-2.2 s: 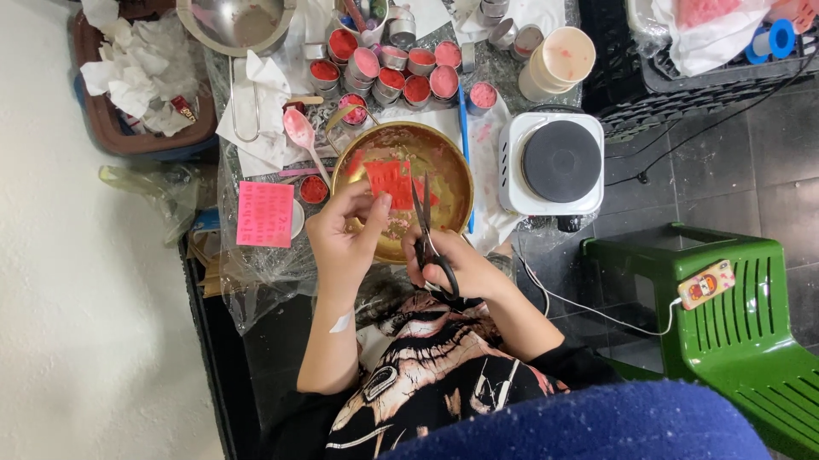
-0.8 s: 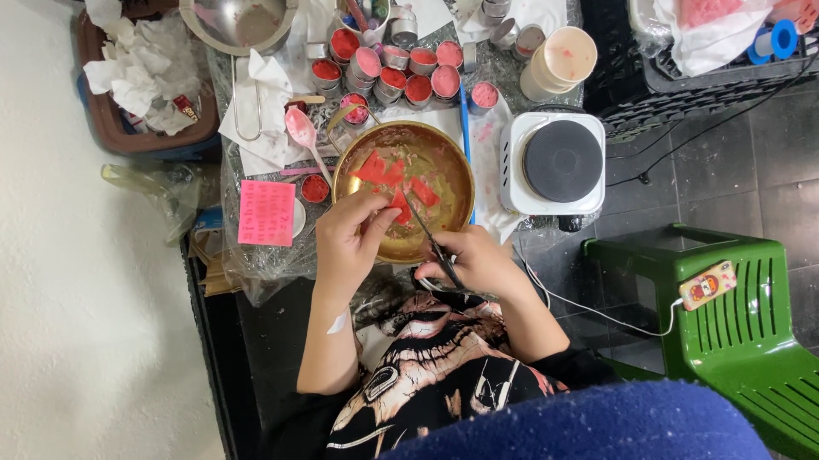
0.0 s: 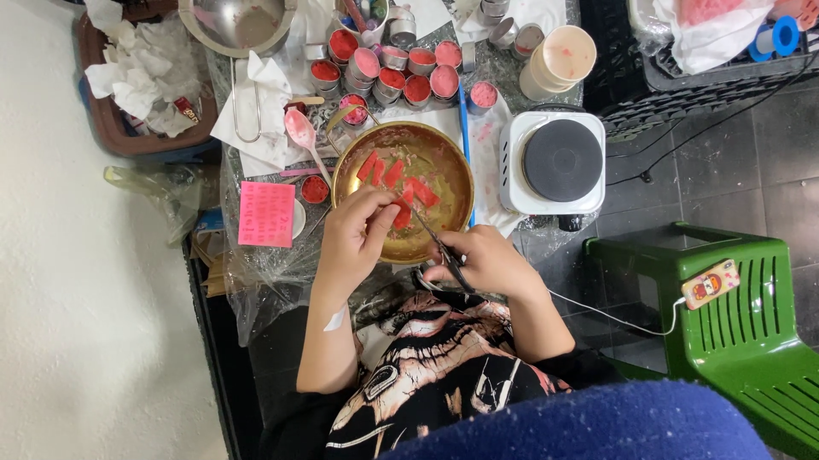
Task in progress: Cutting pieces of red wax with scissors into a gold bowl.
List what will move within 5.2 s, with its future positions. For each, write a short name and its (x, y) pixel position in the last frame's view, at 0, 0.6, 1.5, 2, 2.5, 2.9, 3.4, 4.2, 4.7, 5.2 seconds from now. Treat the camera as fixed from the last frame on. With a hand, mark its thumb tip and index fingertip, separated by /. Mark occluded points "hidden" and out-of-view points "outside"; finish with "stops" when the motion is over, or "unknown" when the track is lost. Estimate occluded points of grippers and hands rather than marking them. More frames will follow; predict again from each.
black-handled scissors: (438, 241) (449, 243) (449, 233) (450, 219) (421, 211) (413, 200) (428, 185) hidden hidden (371, 160)
pink silicone alphabet mold: (266, 213) (266, 213) (268, 209) (261, 212) (260, 208) (356, 204) (384, 178) (386, 181) (389, 175) (395, 174)
red wax sheet: (402, 211) (404, 190) hidden hidden hidden hidden hidden hidden hidden hidden
left hand: (395, 207)/(392, 201) (386, 199)/(392, 183) (288, 199)/(244, 173) (290, 220)/(229, 181) (292, 216)/(222, 174) (380, 224)/(332, 162) (413, 196)/(356, 141) (389, 187)/(350, 143) (421, 202)/(391, 181) (412, 199)/(396, 186)
right hand: (425, 284)/(439, 261) (446, 289)/(456, 260) (443, 283)/(447, 254) (432, 252)/(436, 235) (448, 230)/(432, 176) (431, 208)/(419, 180) (428, 197)/(430, 188) (415, 195)/(406, 185) (417, 188)/(410, 179) (417, 185)/(412, 178)

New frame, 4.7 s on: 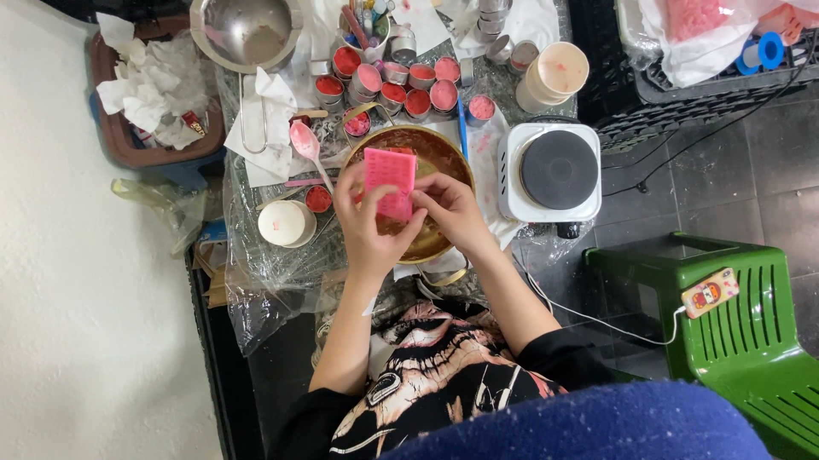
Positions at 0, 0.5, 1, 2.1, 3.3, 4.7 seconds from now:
pink silicone alphabet mold: (389, 183) (394, 182) (399, 182) (407, 166) (383, 183) (383, 189)
left hand: (420, 209)/(391, 188) (412, 206)/(396, 194) (401, 201)/(395, 196) (396, 207)/(355, 159) (389, 205)/(384, 191) (387, 203)/(383, 188)
right hand: (416, 196)/(410, 188) (417, 194)/(412, 187) (416, 195)/(413, 187) (424, 192)/(439, 153) (402, 210)/(405, 196) (404, 205)/(408, 196)

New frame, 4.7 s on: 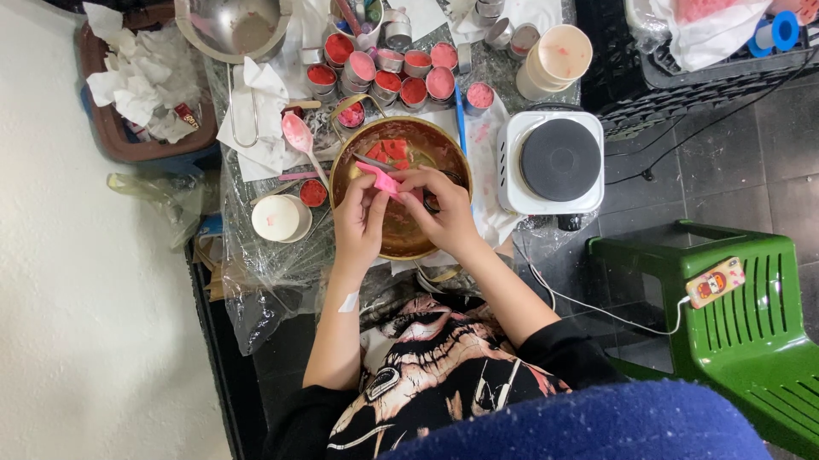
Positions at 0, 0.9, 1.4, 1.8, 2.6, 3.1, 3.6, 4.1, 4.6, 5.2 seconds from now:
pink silicone alphabet mold: (380, 179) (385, 179) (268, 214) stops
pale pink wax strip: hidden (410, 171) (420, 179) (405, 186) (393, 194) (387, 197) (387, 196) (396, 197) (405, 195) (409, 191)
left hand: (384, 194)/(380, 178) (372, 194)/(373, 184) (223, 217)/(229, 208) (232, 208)/(232, 202) (395, 201)/(383, 176) (395, 203)/(385, 178) (394, 198)/(382, 178) (391, 200)/(374, 171) stops
right hand: (401, 196)/(405, 186) (420, 176)/(412, 168) (434, 161)/(418, 156) (428, 169)/(416, 162) (419, 193)/(419, 171) (413, 198)/(409, 192) (414, 197)/(411, 192) (418, 193)/(415, 191) (413, 202)/(418, 183) (411, 204)/(420, 171)

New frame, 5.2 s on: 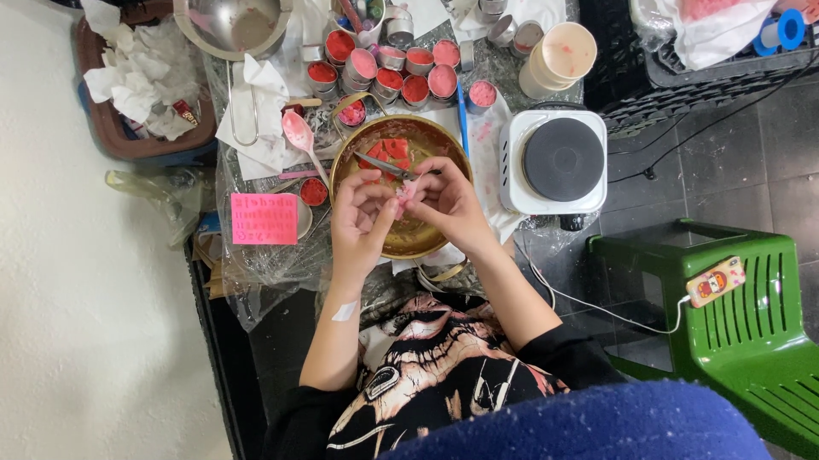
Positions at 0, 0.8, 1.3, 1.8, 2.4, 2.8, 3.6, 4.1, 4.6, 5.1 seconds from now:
left hand: (394, 203)/(376, 174) (395, 202)/(376, 190) (391, 200)/(375, 182) (388, 199)/(370, 181) (403, 202)/(397, 195) (392, 198)/(389, 193) (395, 202)/(392, 199) (389, 201)/(389, 201) (378, 198)/(376, 176) (390, 204)/(377, 185)
right hand: (410, 206)/(418, 172) (410, 202)/(421, 169) (410, 201)/(421, 169) (413, 199)/(424, 171) (414, 200)/(424, 177) (411, 201)/(422, 176) (414, 196)/(410, 192) (414, 197)/(413, 192) (423, 186)/(419, 189) (419, 192)/(415, 176)

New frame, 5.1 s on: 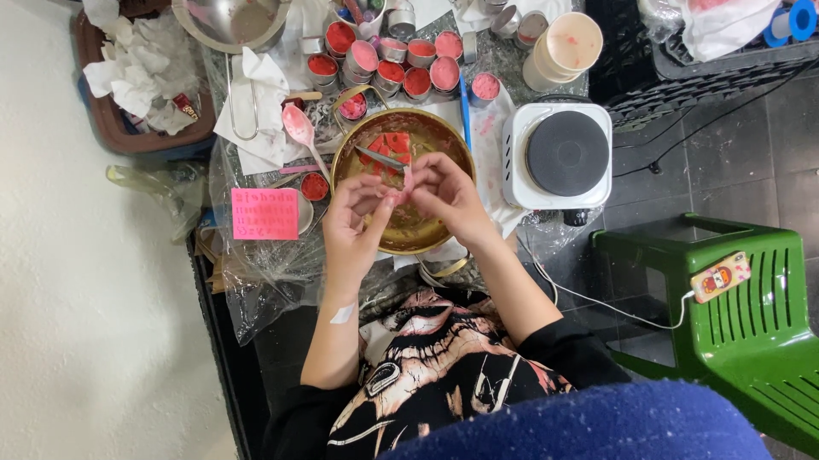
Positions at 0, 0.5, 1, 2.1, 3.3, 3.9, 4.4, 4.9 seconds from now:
black-handled scissors: (402, 166) (402, 166) (402, 166) (402, 166) (402, 166) (409, 172) (434, 200) (422, 235)
pale pink wax strip: (406, 187) (402, 199) (401, 202) (402, 196) (401, 179) (369, 165) (387, 180) (384, 176)
left hand: (390, 200)/(377, 180) (390, 200)/(382, 182) (391, 199)/(386, 194) (388, 199)/(388, 198) (404, 203)/(400, 171) (377, 188)/(361, 155) (381, 185)/(372, 177) (377, 184)/(375, 179)
right hand: (420, 188)/(416, 171) (413, 197)/(419, 170) (408, 203)/(413, 179) (412, 195)/(419, 169) (413, 193)/(421, 159) (437, 193)/(422, 165) (445, 222)/(434, 180) (423, 272)/(408, 233)

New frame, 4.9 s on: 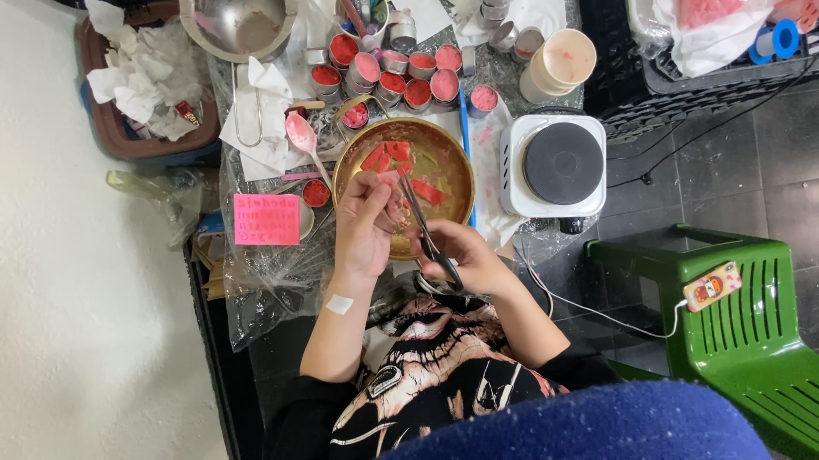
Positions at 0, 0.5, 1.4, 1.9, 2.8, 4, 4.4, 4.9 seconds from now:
black-handled scissors: (426, 236) (426, 236) (429, 238) (434, 240) (446, 244) stops
pale pink wax strip: (388, 180) (387, 180) (387, 185) (386, 188) (394, 198) (381, 182) (389, 184) (392, 189)
left hand: (382, 187)/(379, 182) (383, 189)/(376, 182) (383, 192)/(374, 185) (381, 194)/(376, 187) (389, 204)/(392, 190) (397, 197)/(386, 181) (396, 196)/(397, 183) (391, 196)/(394, 189)
right hand: (426, 274)/(411, 235) (420, 267)/(411, 241) (426, 267)/(417, 247) (434, 272)/(424, 248) (452, 289)/(437, 256) (443, 279)/(441, 251) (446, 277)/(444, 249) (449, 280)/(449, 252)

